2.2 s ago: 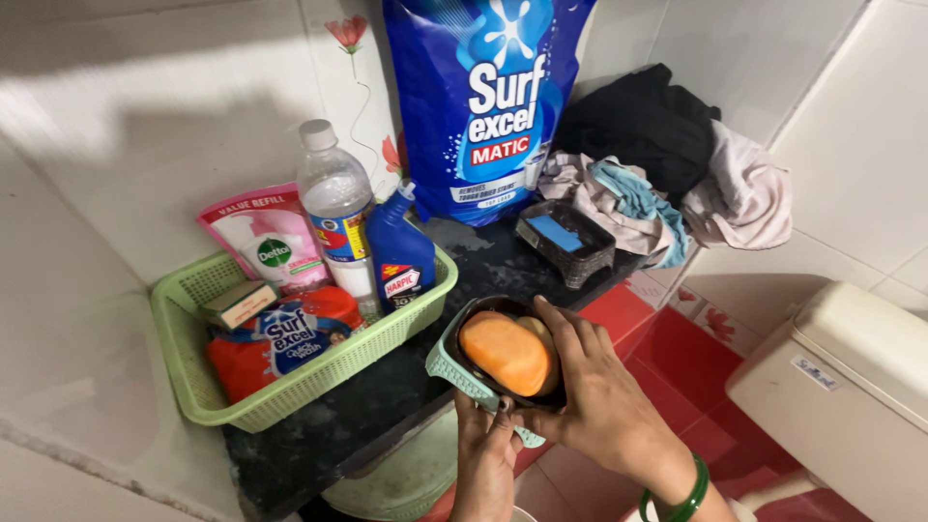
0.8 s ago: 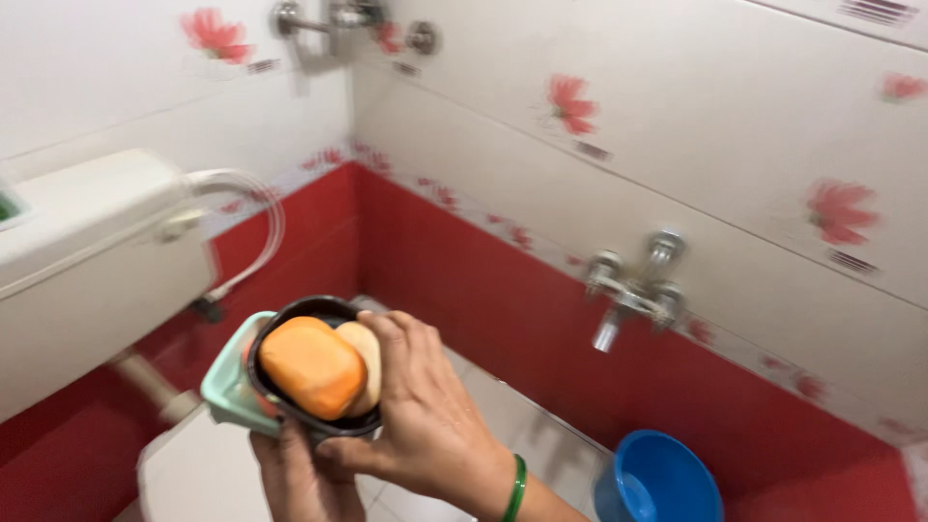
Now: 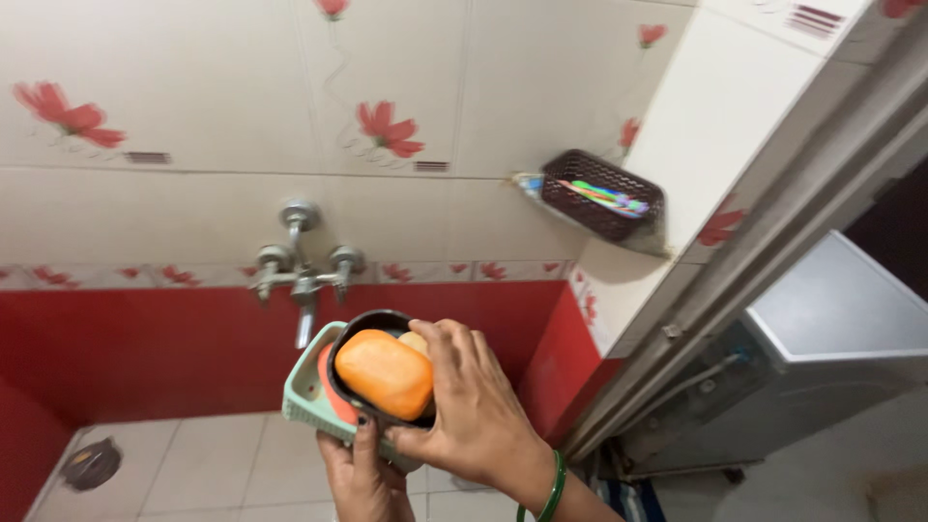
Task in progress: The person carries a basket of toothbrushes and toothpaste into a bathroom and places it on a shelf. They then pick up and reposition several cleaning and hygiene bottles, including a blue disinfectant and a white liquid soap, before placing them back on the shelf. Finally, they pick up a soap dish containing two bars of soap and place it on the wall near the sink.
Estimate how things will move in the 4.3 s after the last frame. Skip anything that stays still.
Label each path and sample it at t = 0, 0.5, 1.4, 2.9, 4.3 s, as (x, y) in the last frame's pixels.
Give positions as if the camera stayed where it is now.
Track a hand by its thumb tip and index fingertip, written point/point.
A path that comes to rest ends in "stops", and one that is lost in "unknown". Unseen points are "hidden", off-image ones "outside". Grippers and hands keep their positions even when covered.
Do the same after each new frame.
black soap dish with orange and cream soaps: (386, 370) (654, 274) (532, 205) (454, 234) outside
mint green soap dish with pink and tan soaps: (334, 391) (543, 306) (508, 223) (451, 248) outside
brown basket of toothbrushes and toothpaste: (600, 197) (600, 197) (600, 197) (516, 206) outside
left hand: (368, 414)/(333, 380) (524, 313)/(515, 296) (501, 229)/(500, 222) (438, 252)/(430, 239) outside
right hand: (396, 434)/(420, 320) (642, 314)/(696, 251) (529, 227)/(573, 165) (556, 201)/(561, 197) outside

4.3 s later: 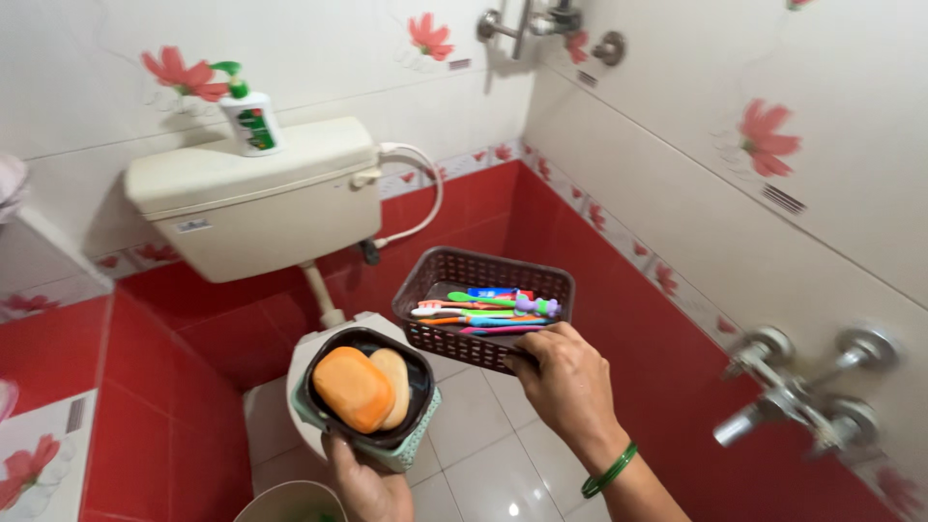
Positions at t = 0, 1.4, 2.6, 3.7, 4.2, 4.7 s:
black soap dish with orange and cream soaps: (368, 386) (141, 259) (238, 200) (421, 190) (728, 286) outside
mint green soap dish with pink and tan soaps: (370, 416) (145, 280) (228, 227) (394, 213) (673, 286) outside
brown basket of toothbrushes and toothpaste: (484, 309) (184, 184) (192, 176) (192, 176) hidden hidden
left hand: (329, 424)/(335, 392) (112, 289)/(121, 281) (234, 232)/(229, 233) (395, 217)/(395, 216) (676, 305)/(676, 292) outside
right hand: (509, 357)/(514, 350) (199, 177)/(198, 170) (242, 235)/(256, 166) (407, 223)/(449, 168) (697, 321)/(790, 275) outside

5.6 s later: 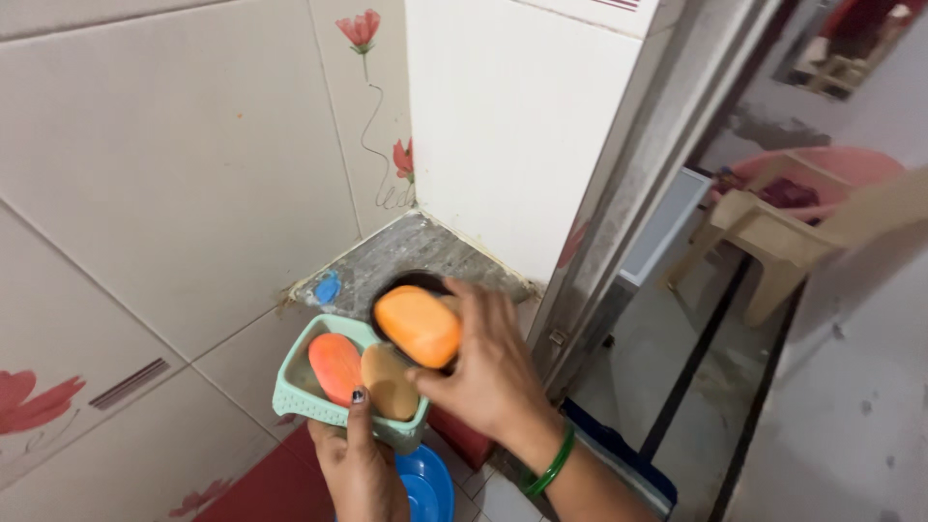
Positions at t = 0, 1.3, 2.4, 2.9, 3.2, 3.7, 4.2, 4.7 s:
black soap dish with orange and cream soaps: (418, 319) (519, 254) (501, 278) (441, 276) (397, 283) (416, 272) (420, 264) (399, 277)
mint green soap dish with pink and tan soaps: (355, 380) (446, 334) (615, 282) (591, 269) (537, 261) (519, 254) (507, 239) (482, 253)
left hand: (358, 395)/(332, 374) (409, 361)/(384, 345) (461, 273)/(451, 264) (389, 290)/(380, 277) (372, 318)/(349, 318) (415, 323)/(354, 295) (435, 307)/(379, 300) (382, 313)/(359, 304)
right hand: (413, 375)/(452, 273) (486, 373)/(497, 281) (590, 337)/(641, 261) (568, 313)/(616, 248) (512, 302)/(560, 248) (504, 318)/(541, 246) (487, 298)/(531, 234) (484, 305)/(514, 251)

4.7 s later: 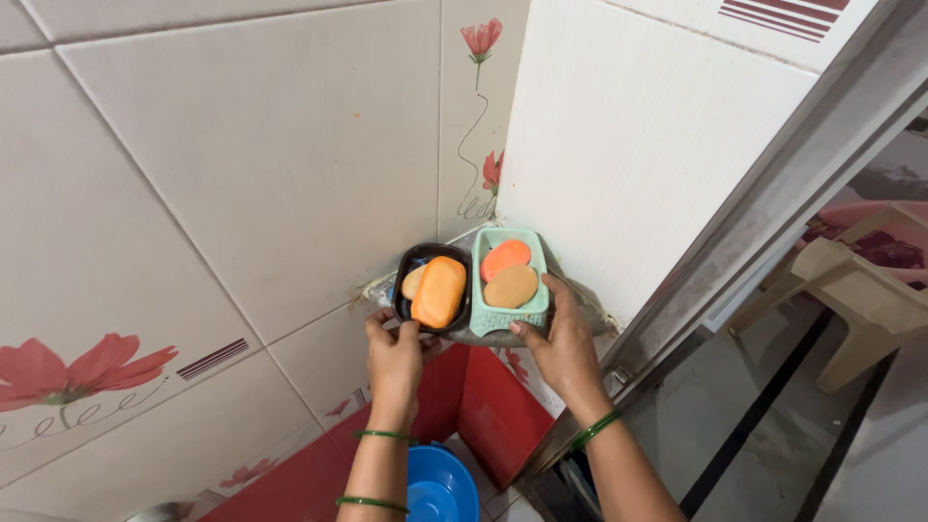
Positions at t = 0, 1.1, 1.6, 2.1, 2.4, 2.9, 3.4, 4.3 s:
black soap dish with orange and cream soaps: (432, 289) (492, 272) (488, 260) (486, 261) (480, 258) (506, 263) (503, 268) (486, 267)
mint green soap dish with pink and tan soaps: (509, 278) (491, 309) (491, 309) (490, 290) (486, 284) (514, 287) (530, 290) (523, 290)
left hand: (412, 321)/(394, 309) (451, 291)/(446, 267) (437, 282)/(411, 252) (493, 327)/(414, 270) (497, 320)/(416, 269) (482, 322)/(438, 270) (476, 317)/(448, 275) (454, 311)/(438, 293)
right hand: (511, 327)/(548, 276) (532, 282)/(539, 253) (530, 304)/(553, 264) (512, 338)/(527, 290) (532, 282)/(549, 233) (544, 306)/(579, 264) (538, 325)/(582, 277) (542, 312)/(560, 294)

